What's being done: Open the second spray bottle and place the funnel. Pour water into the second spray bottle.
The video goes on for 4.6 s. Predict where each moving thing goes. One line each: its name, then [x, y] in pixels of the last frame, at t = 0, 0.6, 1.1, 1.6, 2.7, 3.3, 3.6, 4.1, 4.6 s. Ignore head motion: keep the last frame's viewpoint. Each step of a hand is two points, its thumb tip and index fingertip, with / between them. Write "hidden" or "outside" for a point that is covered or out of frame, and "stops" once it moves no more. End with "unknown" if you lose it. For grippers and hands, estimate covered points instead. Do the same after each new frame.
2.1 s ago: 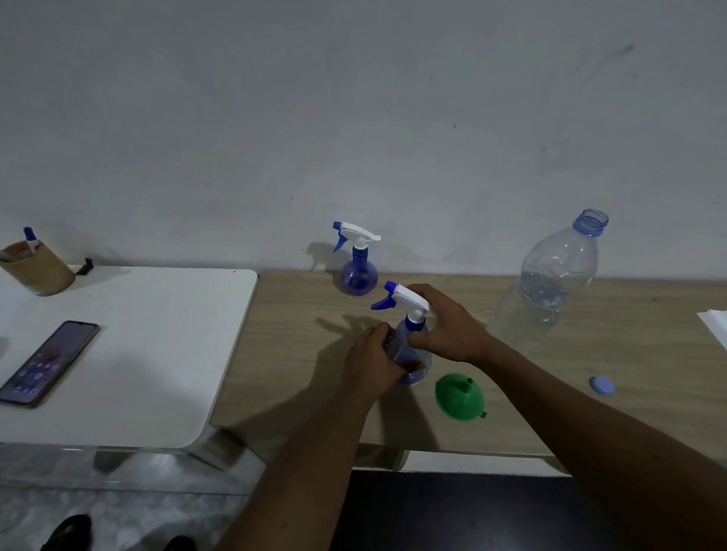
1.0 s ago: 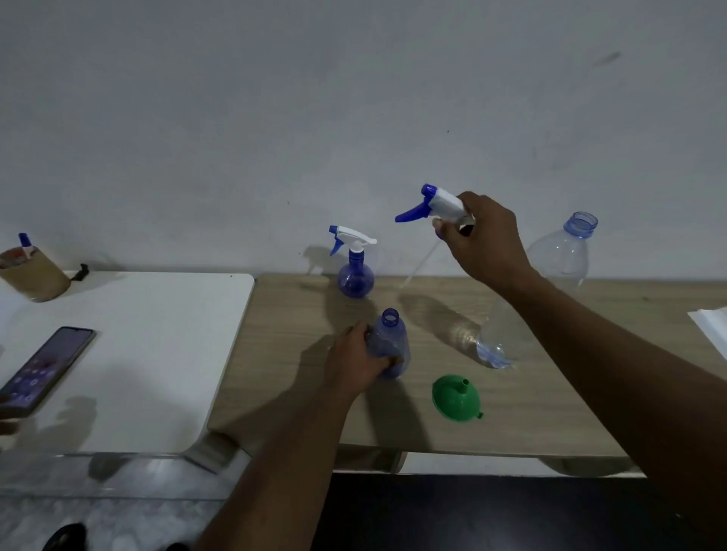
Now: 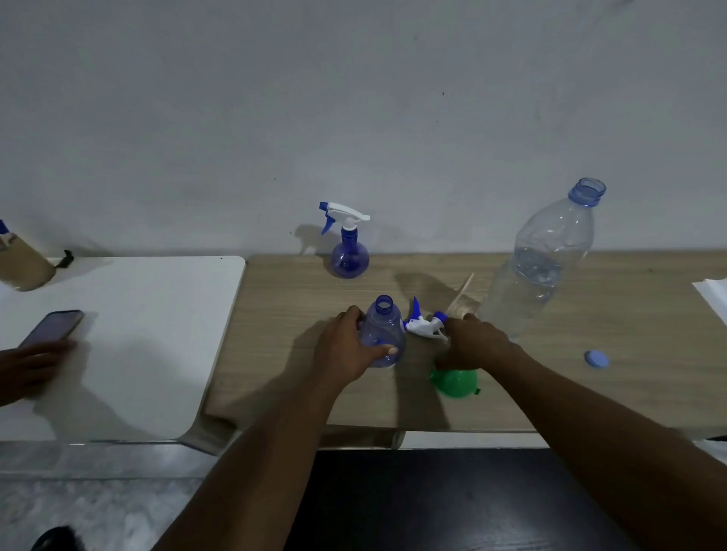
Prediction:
translucent blue tapered spray bottle: [383, 333] [387, 339] [388, 340] [388, 343] [395, 343] stops
green plastic funnel: [456, 379] [437, 313] [391, 274] [394, 296] [401, 292] stops
large clear plastic water bottle: [537, 265] [537, 265] [537, 265] [537, 265] [536, 271] [522, 310] [530, 313] [548, 316] [554, 318]
left hand: [394, 353]/[368, 329] [401, 359]/[379, 322] [402, 358]/[378, 318] [404, 358]/[380, 321] [411, 354]/[384, 322] [410, 355]/[389, 325] [413, 354]/[390, 323] stops
right hand: [436, 366]/[445, 330] [432, 308]/[448, 297] [385, 292]/[410, 269] [391, 327]/[413, 290] [507, 266]/[539, 253] [493, 321]/[493, 280] [504, 327]/[504, 286] [514, 332]/[518, 289] [524, 333]/[519, 286]

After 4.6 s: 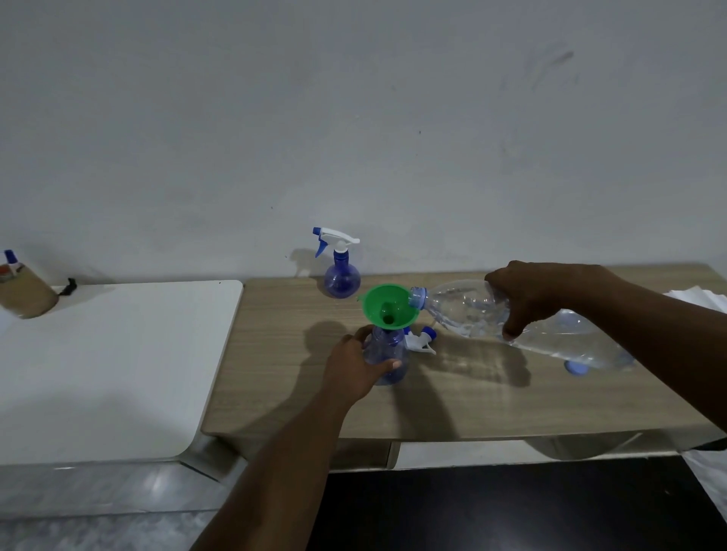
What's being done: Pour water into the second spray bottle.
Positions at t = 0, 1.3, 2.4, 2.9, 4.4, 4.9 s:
green plastic funnel: [390, 307] [390, 307] [390, 307] [390, 307] [390, 307] [404, 293]
large clear plastic water bottle: [523, 323] [521, 320] [518, 320] [500, 320] [495, 285] [495, 285]
right hand: [502, 340]/[495, 298] [501, 337]/[497, 298] [499, 337]/[496, 300] [482, 335]/[483, 299] [376, 318]/[402, 267] [402, 321]/[394, 272]

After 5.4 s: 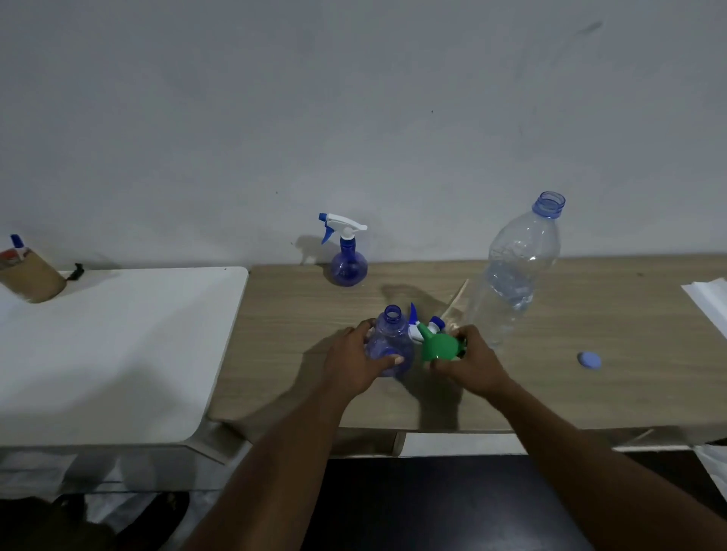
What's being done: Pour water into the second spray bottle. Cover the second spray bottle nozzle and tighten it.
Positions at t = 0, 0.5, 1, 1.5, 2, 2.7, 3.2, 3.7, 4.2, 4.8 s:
white and blue spray nozzle with tube: [421, 328] [421, 328] [415, 322] [418, 313] [426, 193] [393, 186] [372, 284] [373, 285] [376, 284] [379, 286]
green plastic funnel: [440, 347] [435, 377] stops
right hand: [429, 370]/[450, 340] [420, 361]/[446, 336] [423, 345]/[418, 322] [426, 326]/[417, 302] [430, 219]/[426, 199] [403, 211]/[393, 181] [389, 304]/[381, 283] [379, 311]/[378, 283] [377, 313]/[381, 284] [380, 316]/[388, 288]

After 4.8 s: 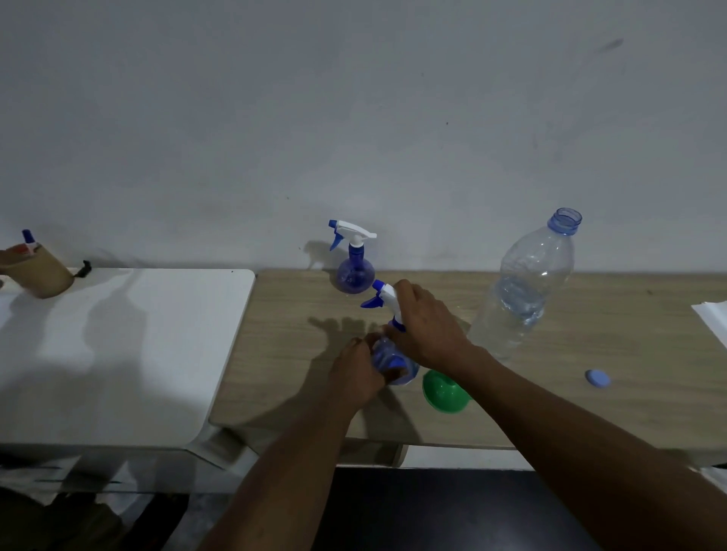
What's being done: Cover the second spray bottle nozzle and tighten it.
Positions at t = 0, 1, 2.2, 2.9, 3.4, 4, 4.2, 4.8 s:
translucent blue tapered spray bottle: [393, 357] [396, 359] [427, 430] [434, 438] [424, 437] [403, 300] [404, 271] [410, 267]
white and blue spray nozzle with tube: [389, 296] [390, 298] [415, 328] [410, 337] [406, 335] [396, 235] [401, 222] [405, 222]
left hand: [404, 371]/[386, 339] [415, 379]/[392, 351] [423, 421]/[420, 417] [423, 429]/[419, 425] [416, 425]/[409, 420] [421, 315]/[390, 293] [431, 295]/[403, 274] [409, 291]/[406, 276]
right hand: [387, 326]/[396, 298] [385, 322]/[399, 300] [403, 326]/[401, 339] [397, 344]/[394, 329] [391, 341]/[388, 326] [402, 244]/[404, 235] [408, 233]/[408, 219] [418, 227]/[413, 217]

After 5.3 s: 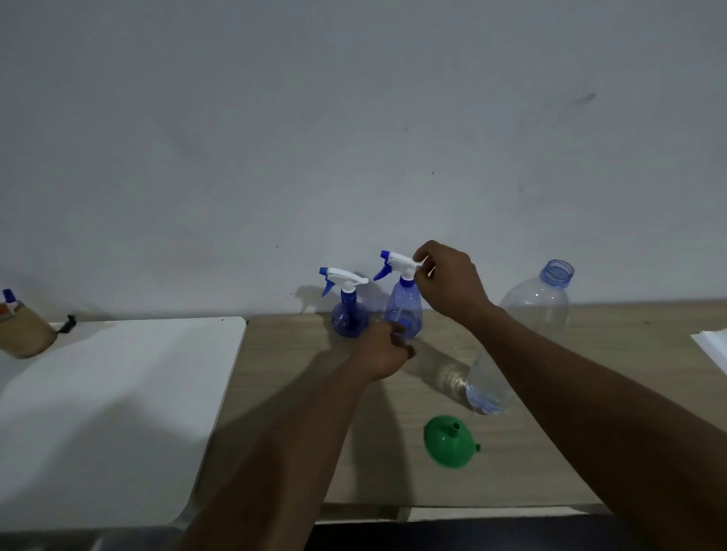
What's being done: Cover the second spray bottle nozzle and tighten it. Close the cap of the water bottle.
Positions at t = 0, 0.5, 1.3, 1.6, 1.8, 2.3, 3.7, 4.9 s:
large clear plastic water bottle: [517, 339] [517, 339] [535, 337] [534, 338] [540, 338] [533, 338] [535, 343] [576, 346]
small blue bottle cap: [604, 424] [604, 424] [607, 423] [610, 421] [614, 317] [614, 270] [631, 275] [610, 276]
left hand: [412, 353]/[404, 332] [535, 379]/[494, 317] [569, 351]/[518, 322] [573, 353]/[518, 321] [581, 354]/[519, 320] [572, 352]/[513, 319] [574, 354]/[519, 326] [542, 406]/[497, 360]
right hand: [421, 271]/[419, 260] [558, 328]/[551, 327] [613, 433]/[593, 409] [605, 420]/[594, 415] [603, 320]/[600, 314] [592, 268]/[570, 257] [569, 268]/[618, 268] [561, 293]/[562, 296]

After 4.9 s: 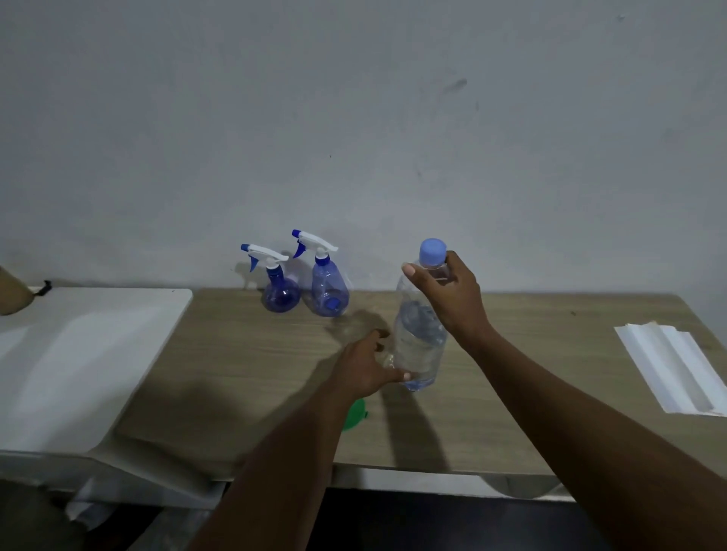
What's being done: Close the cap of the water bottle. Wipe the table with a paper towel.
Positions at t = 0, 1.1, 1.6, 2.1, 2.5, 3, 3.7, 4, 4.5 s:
green plastic funnel: [354, 414] [349, 387] [379, 304] [389, 304] [385, 300] stops
large clear plastic water bottle: [423, 319] [426, 309] [429, 242] [432, 249] [430, 252] stops
small blue bottle cap: [433, 251] [439, 238] [436, 175] [440, 185] stops
left hand: [413, 378]/[389, 335] [349, 376]/[345, 362] [373, 293]/[372, 287] [378, 303]/[377, 288] [379, 301]/[372, 285] [437, 332]/[435, 312] outside outside [700, 423]/[680, 394]
right hand: [407, 268]/[424, 273] [403, 320]/[427, 299] [407, 250]/[432, 237] [409, 258]/[434, 242] [404, 274]/[447, 253] [483, 327]/[499, 317] outside outside outside

